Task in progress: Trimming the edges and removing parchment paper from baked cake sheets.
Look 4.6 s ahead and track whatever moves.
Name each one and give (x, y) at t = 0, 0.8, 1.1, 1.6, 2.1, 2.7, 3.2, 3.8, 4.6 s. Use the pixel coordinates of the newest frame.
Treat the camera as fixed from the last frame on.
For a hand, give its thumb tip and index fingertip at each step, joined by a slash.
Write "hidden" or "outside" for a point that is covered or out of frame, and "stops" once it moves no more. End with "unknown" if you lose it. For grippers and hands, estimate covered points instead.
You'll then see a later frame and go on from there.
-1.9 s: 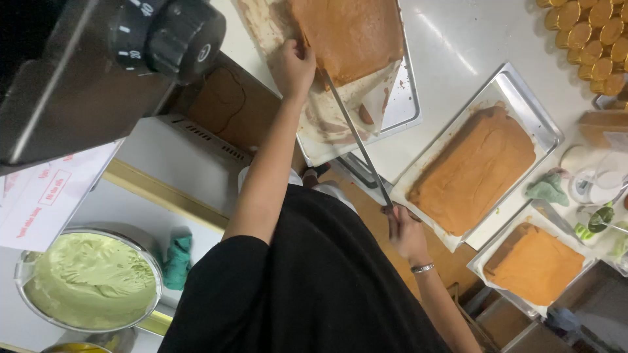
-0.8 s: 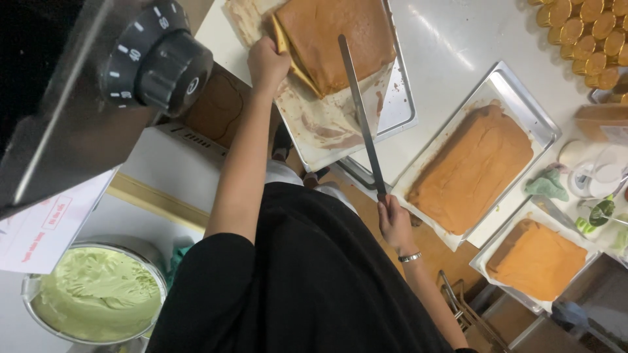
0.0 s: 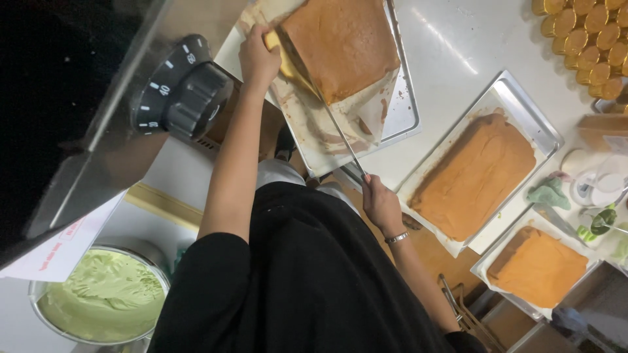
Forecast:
square sponge cake sheet: (341, 45) (341, 45) (341, 45) (341, 45) (341, 45) (310, 46) (322, 43) (345, 29) (366, 8)
long red-handled cake knife: (339, 129) (341, 139) (342, 140) (372, 135) (397, 117) (376, 92) (383, 99) (368, 94) hidden
thick yellow cake edge strip: (287, 61) (260, 53) (263, 48) (275, 81) (281, 96) (292, 115) stops
left hand: (276, 46)/(267, 30) (295, 89)/(295, 100) (292, 82)/(294, 92) (283, 105)/(281, 92) (285, 131)/(285, 115) (261, 21)/(255, 21) (291, 45)/(290, 41) (284, 40)/(300, 55) (326, 72)/(303, 91)
right hand: (363, 183)/(368, 181) (376, 196)/(381, 191) (381, 204)/(386, 198) (387, 213)/(385, 209) (381, 199)/(383, 203) (360, 167)/(370, 171) (363, 169)/(371, 171) (354, 166)/(368, 164) (368, 76)/(384, 61)

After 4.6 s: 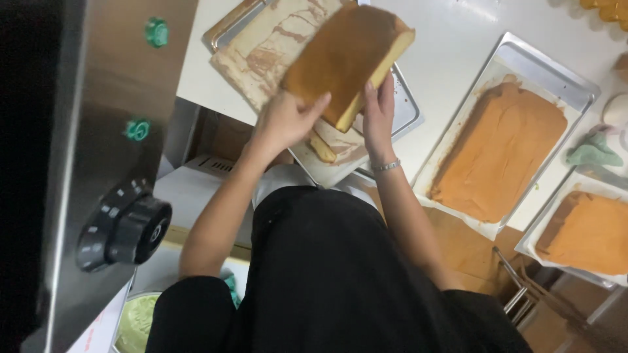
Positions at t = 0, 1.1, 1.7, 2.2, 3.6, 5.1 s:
square sponge cake sheet: (346, 64) (350, 41) (349, 57) (351, 65) (265, 64) (466, 176)
long red-handled cake knife: hidden hidden hidden hidden (369, 78) (512, 156)
left hand: (327, 95)/(311, 117) (342, 54)/(334, 40) (360, 36)/(342, 51) (345, 29)/(340, 48) (229, 79)/(235, 64) (315, 142)/(302, 151)
right hand: (370, 82)/(381, 60) (356, 60)/(362, 41) (373, 46)/(360, 58) (376, 53)/(362, 61) (361, 148)/(384, 127) (470, 206)/(489, 205)

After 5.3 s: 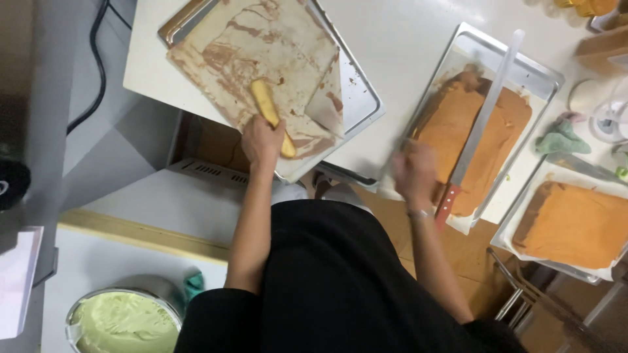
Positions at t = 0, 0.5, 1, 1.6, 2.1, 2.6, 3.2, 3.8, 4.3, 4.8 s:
square sponge cake sheet: (459, 132) (459, 132) (459, 132) (459, 132) (459, 132) (459, 132) (459, 132) (459, 132) (452, 178) (415, 148)
long red-handled cake knife: (481, 126) (481, 126) (481, 126) (481, 126) (481, 126) (481, 126) (481, 126) (476, 180) (491, 219) (488, 201)
stained parchment paper: (260, 67) (237, 81) (214, 73) (221, 72) (250, 55) (220, 70) (213, 34) (193, 71) stops
thick yellow cake edge strip: (271, 116) (235, 105) (147, 85) (133, 76) (207, 50) (200, 54) (224, 32) (278, 66) stops
left hand: (284, 121)/(270, 126) (254, 130)/(250, 123) (192, 117)/(183, 117) (179, 100)/(184, 102) (240, 76)/(237, 70) (228, 88)/(222, 86) (222, 54)/(213, 23) (404, 162)/(405, 147) (439, 167)/(430, 148) (390, 152)/(389, 129)
right hand: (398, 156)/(406, 151) (321, 101)/(319, 99) (248, 27)/(250, 23) (221, 132)/(218, 124) (285, 76)/(287, 83) (256, 60)/(257, 47) (280, 63)/(295, 45) (434, 232)/(450, 231) (451, 232)/(450, 228) (436, 228)/(437, 224)

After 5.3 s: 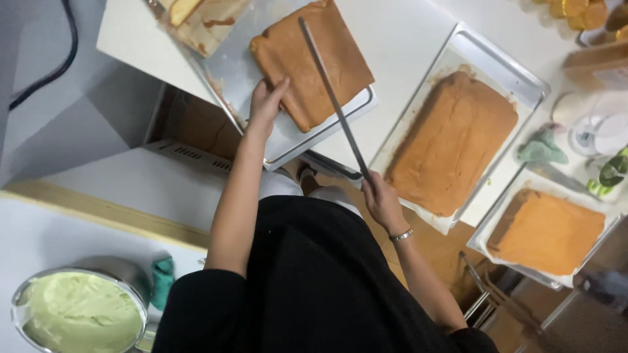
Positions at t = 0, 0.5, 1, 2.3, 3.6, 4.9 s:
square sponge cake sheet: (314, 64) (290, 40) stops
long red-handled cake knife: (337, 108) (299, 106) (298, 101) (286, 89) (310, 108) (290, 85)
left hand: (286, 84)/(281, 73) (276, 89)/(275, 85) (277, 85)/(276, 83) (277, 87)/(276, 86) (280, 81)/(282, 84) (300, 115)/(282, 87)
right hand: (364, 183)/(366, 173) (343, 170)/(345, 161) (341, 164)/(343, 157) (336, 150)/(336, 143) (356, 171)/(356, 161) (334, 146)/(339, 143)

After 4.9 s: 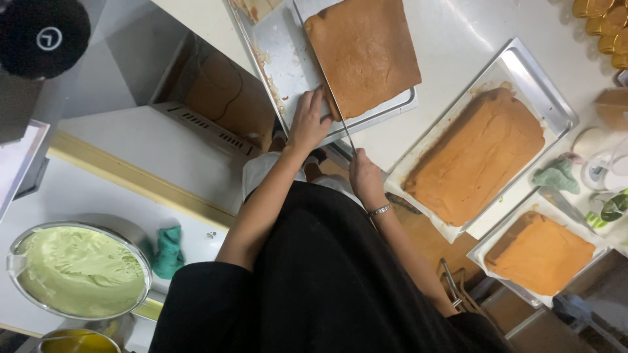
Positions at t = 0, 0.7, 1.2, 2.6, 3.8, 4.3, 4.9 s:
long red-handled cake knife: (329, 86) (341, 116) (339, 108) (341, 101) (362, 140) (365, 144) (360, 140)
left hand: (329, 118)/(321, 86) (328, 115)/(321, 88) (329, 114)/(323, 85) (325, 73)/(323, 77) (330, 68)/(328, 73) (331, 74)/(326, 78) (302, 6)/(295, 14)
right hand: (352, 158)/(357, 156) (367, 181)/(370, 181) (360, 175)/(365, 170) (360, 169)/(365, 167) (382, 215)/(386, 208) (383, 209)/(386, 204) (380, 206)/(382, 201)

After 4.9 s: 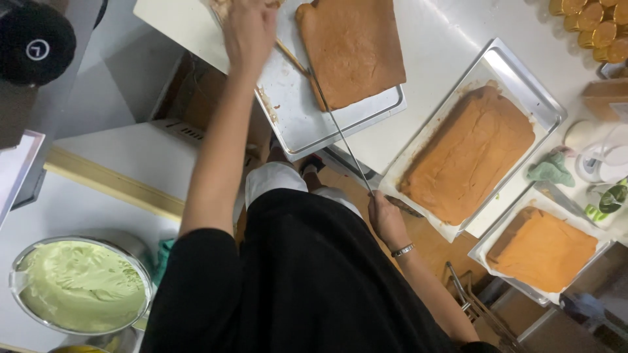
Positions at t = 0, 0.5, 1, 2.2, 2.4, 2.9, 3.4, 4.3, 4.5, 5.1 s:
square sponge cake sheet: (351, 47) (351, 47) (351, 47) (351, 47) (351, 47) (335, 38) (328, 26) stops
long red-handled cake knife: (343, 137) (342, 134) (348, 144) (394, 159) (387, 166) (381, 143) (359, 75) (312, 101) (309, 95) (293, 73)
thin cake edge strip: (291, 57) (291, 57) (294, 45) outside outside stops
left hand: (272, 13)/(266, 21) (322, 89)/(316, 97) (312, 77)/(305, 79) outside (285, 2)/outside (301, 24)/(292, 24) (293, 65)/(286, 71) (286, 68)/(284, 63) (286, 69)/(285, 65) (282, 70)/(280, 68)
right hand: (370, 201)/(371, 195) (368, 202)/(370, 194) (373, 209)/(376, 204) (379, 222)/(377, 217) (367, 223)/(364, 219) (368, 204)/(364, 201) (376, 158)/(377, 154) (339, 167)/(339, 161) (336, 160)/(337, 156) (323, 141)/(325, 138)

